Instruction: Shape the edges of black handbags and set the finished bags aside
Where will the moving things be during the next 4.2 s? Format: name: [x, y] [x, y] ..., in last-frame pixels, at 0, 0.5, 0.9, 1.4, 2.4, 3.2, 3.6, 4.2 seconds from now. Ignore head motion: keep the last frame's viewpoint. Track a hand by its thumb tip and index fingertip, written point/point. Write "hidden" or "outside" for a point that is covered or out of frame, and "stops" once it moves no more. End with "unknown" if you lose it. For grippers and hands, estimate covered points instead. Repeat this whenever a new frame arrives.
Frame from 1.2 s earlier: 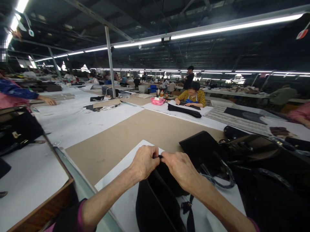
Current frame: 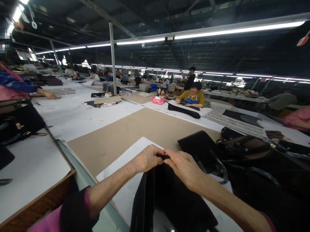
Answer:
black handbag: [167, 197] [160, 200] [143, 199] [140, 196] [151, 200] [151, 200] [152, 201] [154, 203]
right hand: [169, 160]/[165, 158] [160, 161]/[160, 165] [166, 165]/[169, 173] [167, 166]/[170, 173] [174, 173]/[180, 181] [174, 173]/[182, 180] [175, 173]/[183, 182] [174, 174]/[181, 184]

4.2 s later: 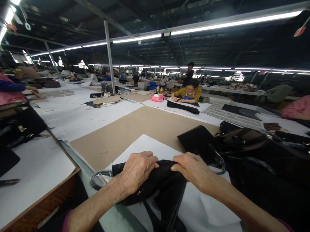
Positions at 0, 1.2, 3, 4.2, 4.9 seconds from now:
black handbag: [156, 192] [151, 189] [149, 165] [149, 182] [148, 178]
left hand: [157, 163]/[154, 167] [144, 162]/[143, 165] [138, 157]/[126, 140] [147, 162]/[151, 157] [142, 156]/[141, 163]
right hand: [174, 165]/[181, 174] [154, 156]/[159, 160] [167, 159]/[164, 169] [190, 187]/[194, 170] [173, 165]/[171, 158]

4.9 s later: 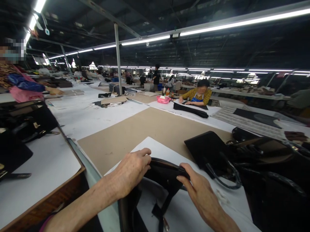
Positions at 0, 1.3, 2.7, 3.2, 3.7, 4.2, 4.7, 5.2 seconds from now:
black handbag: [153, 188] [154, 181] [151, 181] stops
left hand: [148, 163]/[146, 170] [148, 155]/[147, 158] [145, 157]/[149, 153] [147, 158]/[150, 158] [145, 158]/[149, 159] [145, 160]/[150, 160] [146, 159]/[151, 160] [150, 156]/[150, 161]
right hand: [180, 175]/[178, 167] [171, 157]/[169, 161] [159, 156]/[163, 163] [159, 157]/[161, 162] [159, 157]/[160, 161] [159, 161]/[159, 164] [156, 155]/[164, 160] [163, 159]/[168, 165]

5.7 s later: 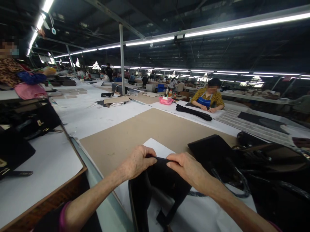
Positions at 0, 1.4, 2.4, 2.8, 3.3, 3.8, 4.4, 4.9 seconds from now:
black handbag: [157, 190] [166, 196] [166, 195] [169, 197] [171, 198] [171, 198] [170, 198] [162, 200]
left hand: [156, 161]/[156, 163] [126, 195]/[132, 181] [127, 169]/[133, 171] [131, 170]/[144, 166] [138, 172]/[147, 166] [148, 164]/[150, 161] [158, 161]/[159, 163] [160, 164]/[162, 162]
right hand: [167, 165]/[172, 169] [182, 168]/[186, 174] [184, 174]/[189, 179] [187, 176]/[189, 182] [188, 172]/[193, 178] [187, 175]/[194, 180] [184, 173]/[188, 176] [176, 169]/[179, 172]

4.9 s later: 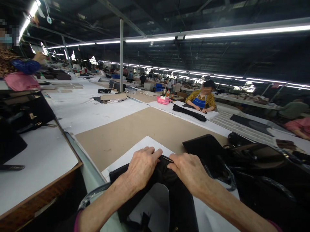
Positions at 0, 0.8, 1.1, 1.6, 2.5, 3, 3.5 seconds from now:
black handbag: [157, 192] [157, 194] [157, 194] [155, 190] [153, 189] [150, 190] [149, 190]
left hand: [157, 159]/[158, 158] [163, 160]/[163, 163] [164, 160]/[163, 163] [139, 167]/[140, 167] [142, 162]/[142, 165] [125, 173]/[126, 172] [122, 170]/[125, 174]
right hand: [171, 164]/[173, 167] [168, 160]/[175, 169] [170, 161]/[174, 167] [158, 163]/[155, 157] [149, 160]/[152, 161] [141, 160]/[147, 162] [138, 159]/[145, 166]

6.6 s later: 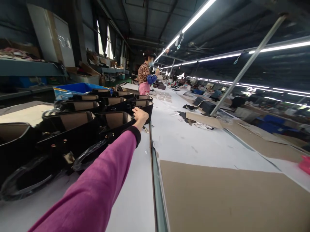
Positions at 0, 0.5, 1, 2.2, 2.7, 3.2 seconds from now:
left hand: [146, 111]/[142, 110] [155, 115]/[152, 116] unknown

